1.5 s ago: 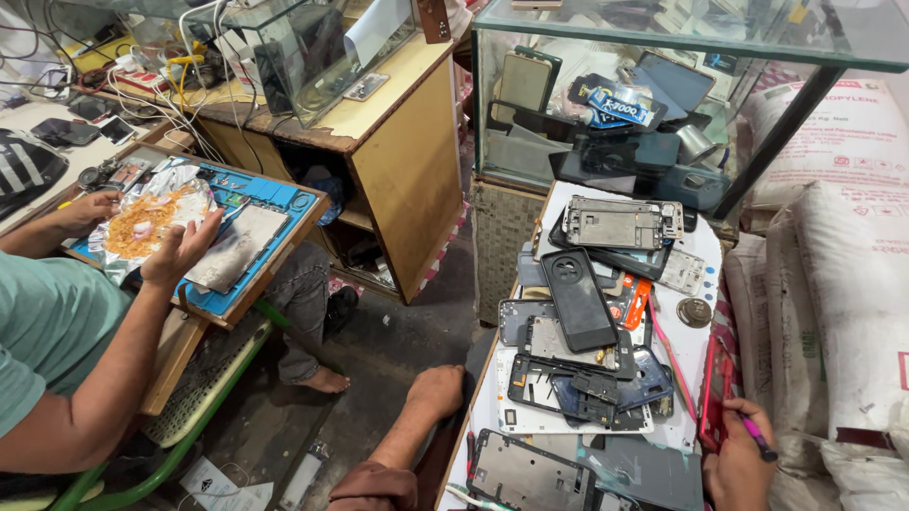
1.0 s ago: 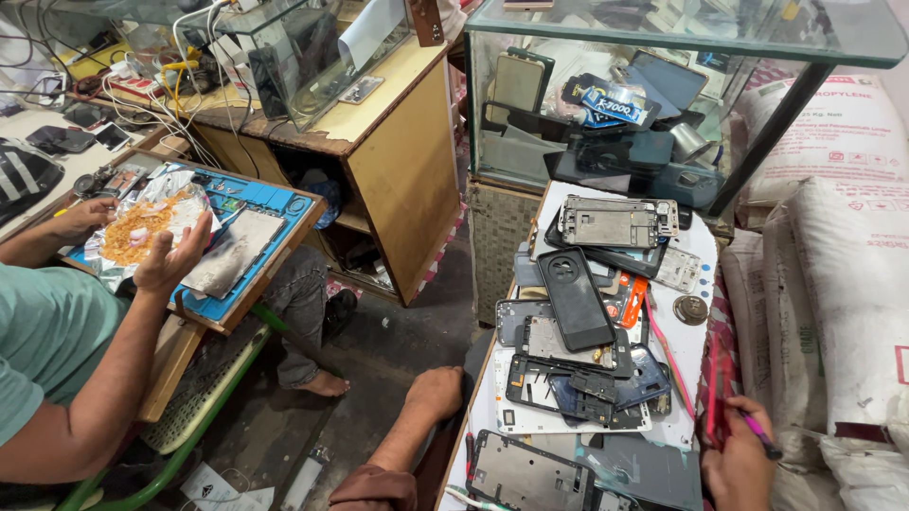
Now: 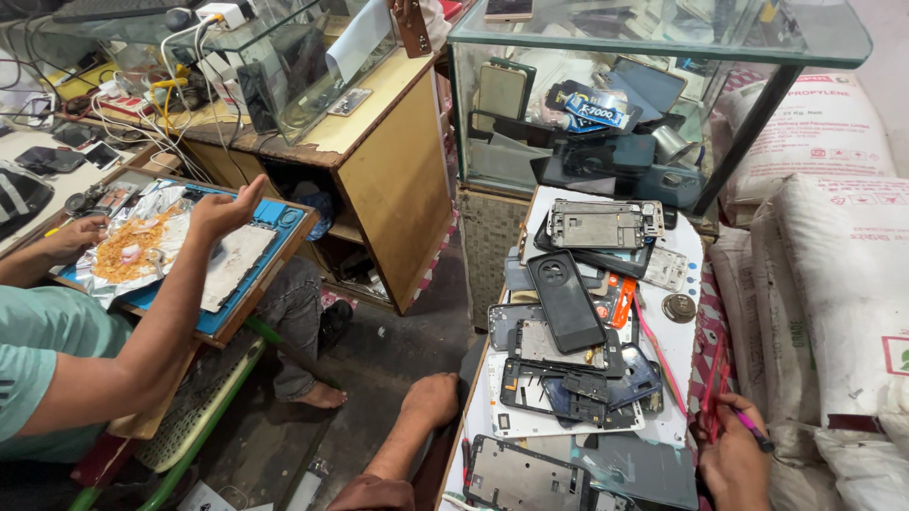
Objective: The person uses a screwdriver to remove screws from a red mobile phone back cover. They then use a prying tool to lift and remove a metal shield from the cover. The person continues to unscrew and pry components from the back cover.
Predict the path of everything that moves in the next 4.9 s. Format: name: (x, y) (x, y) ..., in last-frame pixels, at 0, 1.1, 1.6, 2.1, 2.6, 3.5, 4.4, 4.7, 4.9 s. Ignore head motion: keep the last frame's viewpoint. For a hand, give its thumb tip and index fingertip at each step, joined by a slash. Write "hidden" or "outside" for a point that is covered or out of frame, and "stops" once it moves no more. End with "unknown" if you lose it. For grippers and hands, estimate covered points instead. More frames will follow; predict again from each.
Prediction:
red phone back cover: (713, 386) (704, 396) (715, 406) (708, 396) (724, 405) (716, 399) stops
pink and black screwdriver: (746, 422) (743, 426) (748, 426) (751, 427) (770, 437) (765, 436) stops
right hand: (719, 401)/(719, 393) (717, 410)/(720, 403) (721, 411)/(723, 403) (721, 409)/(726, 401) (740, 415)/(743, 406) (735, 412)/(739, 405) (731, 409)/(732, 402) stops

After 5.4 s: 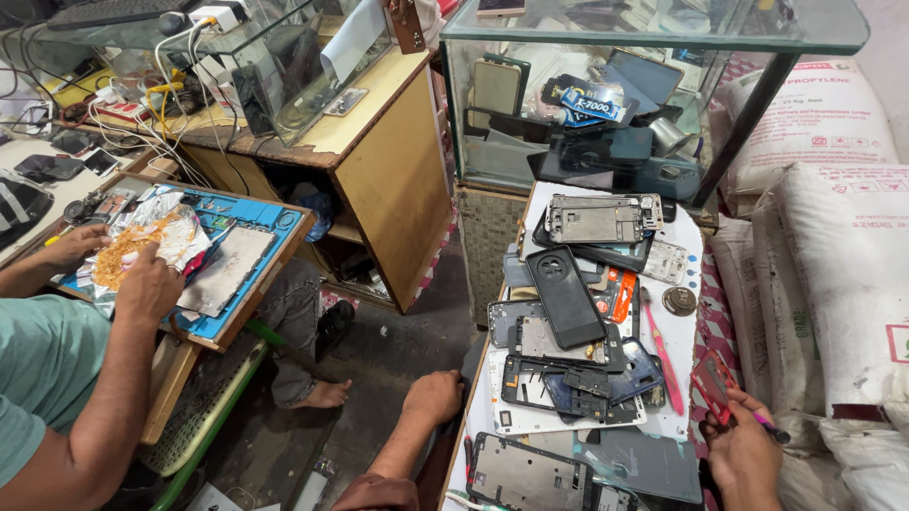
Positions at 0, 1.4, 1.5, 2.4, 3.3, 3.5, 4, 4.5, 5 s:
red phone back cover: (717, 387) (719, 389) (719, 390) (772, 373) (596, 369) (592, 368) (590, 367) (585, 363) (632, 357)
pink and black screwdriver: (764, 422) (765, 422) (765, 423) (811, 427) (632, 409) (627, 407) (629, 405) (636, 403) (670, 400)
left hand: (461, 385)/(455, 383) (461, 384)/(456, 383) (462, 385)/(456, 383) (478, 351)/(470, 319) (557, 321)/(615, 330) (545, 329)/(618, 333) (546, 328)/(615, 335) (540, 328)/(610, 333) (607, 359)/(624, 335)
right hand: (733, 401)/(733, 393) (734, 402)/(736, 395) (734, 403)/(735, 395) (786, 394)/(788, 392) (617, 377)/(614, 364) (617, 374)/(611, 362) (618, 374)/(613, 356) (622, 370)/(623, 349) (655, 365)/(660, 346)

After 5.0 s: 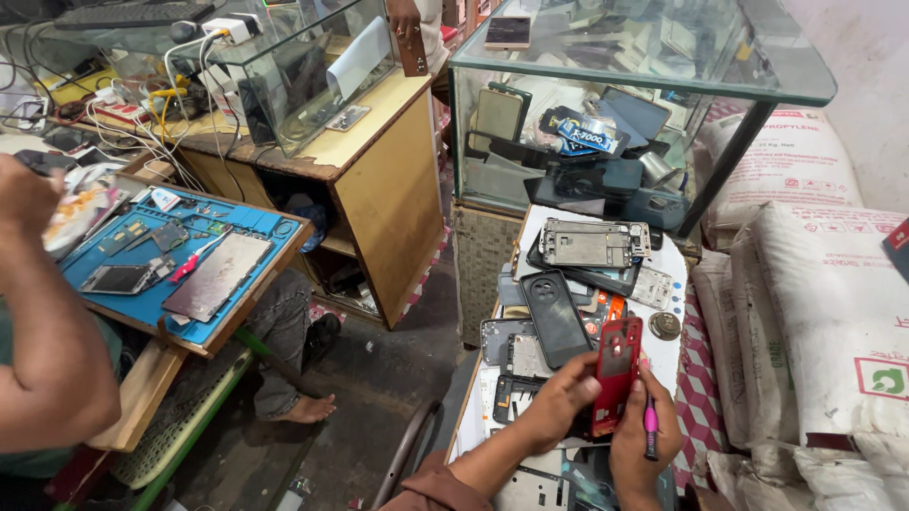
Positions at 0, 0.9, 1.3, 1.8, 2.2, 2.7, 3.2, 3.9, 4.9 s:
red phone back cover: (615, 376) (586, 363) (587, 368) (587, 369) (585, 368) (578, 363) (567, 357) (578, 358) (586, 359)
pink and black screwdriver: (650, 419) (636, 424) (636, 424) (643, 419) (630, 417) (650, 416) (647, 420) (643, 426) (638, 419)
left hand: (592, 377)/(608, 355) (575, 368)/(601, 360) (565, 368)/(603, 369) (565, 361)/(605, 360) (563, 360)/(598, 362) (559, 354)/(600, 348) (527, 345)/(599, 357) (556, 366)/(588, 344) (567, 370)/(598, 345)
right hand: (637, 384)/(642, 366) (628, 391)/(631, 367) (626, 392)/(626, 366) (629, 389)/(637, 369) (614, 388)/(617, 374) (628, 387)/(633, 375) (636, 390)/(629, 377) (626, 392)/(631, 379) (618, 397)/(624, 381)

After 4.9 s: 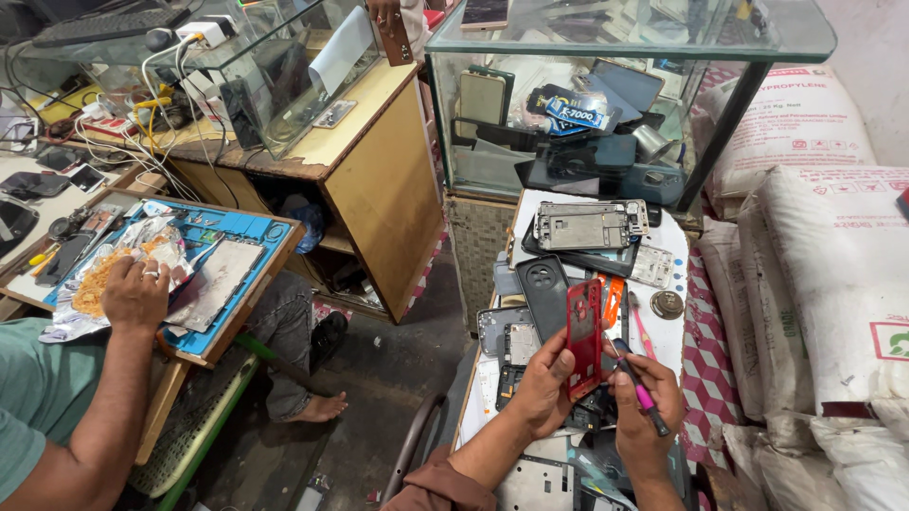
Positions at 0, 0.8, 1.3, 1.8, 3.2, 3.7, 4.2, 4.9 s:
pink and black screwdriver: (642, 396) (620, 390) (622, 397) (617, 400) (635, 401) (642, 399) (643, 399) (628, 404)
left hand: (564, 352)/(596, 324) (544, 331)/(592, 330) (545, 335)/(594, 337) (545, 338)/(589, 335) (555, 355)/(599, 343) (559, 374)/(599, 340) (570, 403)/(574, 308) (556, 397)/(572, 306)
right hand: (621, 375)/(626, 358) (596, 375)/(601, 355) (600, 378)/(603, 361) (595, 377)/(599, 357) (610, 377)/(620, 354) (613, 374)/(625, 352) (614, 373)/(626, 353) (595, 378)/(614, 360)

